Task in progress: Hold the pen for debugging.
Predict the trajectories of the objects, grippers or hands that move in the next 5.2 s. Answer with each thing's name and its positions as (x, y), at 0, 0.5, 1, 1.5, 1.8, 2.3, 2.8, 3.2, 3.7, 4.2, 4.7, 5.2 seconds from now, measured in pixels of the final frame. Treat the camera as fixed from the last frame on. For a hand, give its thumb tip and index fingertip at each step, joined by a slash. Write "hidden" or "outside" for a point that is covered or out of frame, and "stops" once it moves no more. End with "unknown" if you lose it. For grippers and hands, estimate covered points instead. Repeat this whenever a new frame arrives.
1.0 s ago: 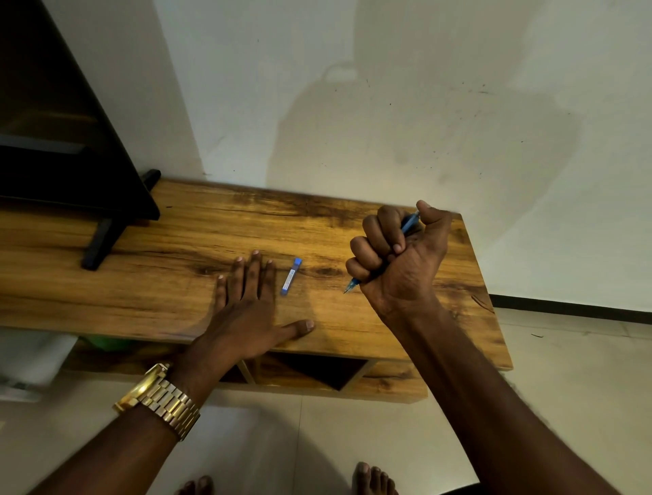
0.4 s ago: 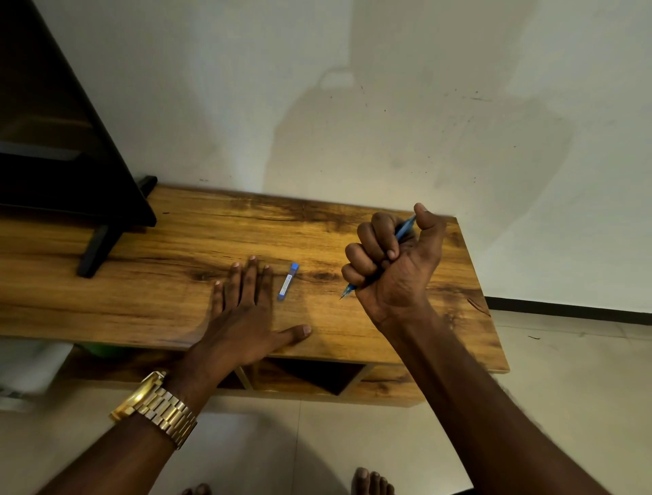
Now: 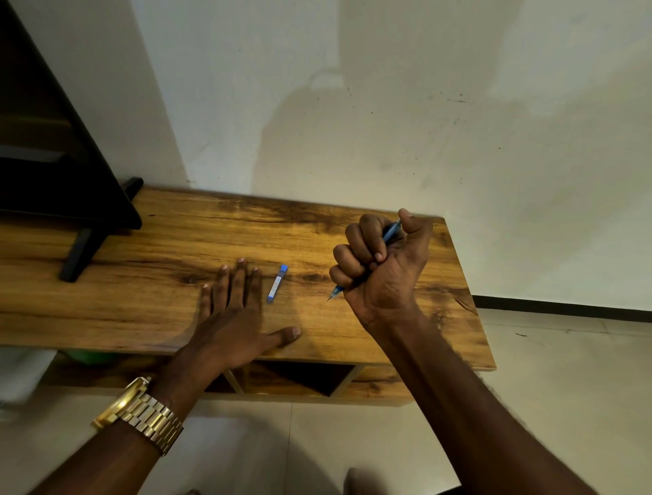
blue mechanical pencil (pen): (366, 259) (375, 257) (375, 258) (377, 256) (378, 257) (391, 256) (378, 237) (360, 229) (359, 233) (357, 233) (348, 239) (341, 243)
left hand: (297, 330)/(256, 266) (300, 331)/(258, 266) (300, 330)/(257, 266) (300, 330)/(256, 264) (300, 328)/(256, 263) (283, 323)/(261, 268) (296, 287)/(306, 280) (303, 275)/(311, 257) (299, 264)/(310, 249) (293, 259)/(311, 252) (299, 267)/(306, 264) (306, 281)/(308, 280)
right hand: (393, 210)/(384, 255) (405, 210)/(392, 254) (408, 213)/(394, 255) (409, 212)/(395, 253) (411, 214)/(397, 253) (432, 219)/(409, 251) (390, 217)/(380, 204) (381, 216)/(398, 196) (382, 219)/(402, 204) (379, 221)/(397, 207) (369, 225)/(386, 209) (347, 233)/(341, 235)

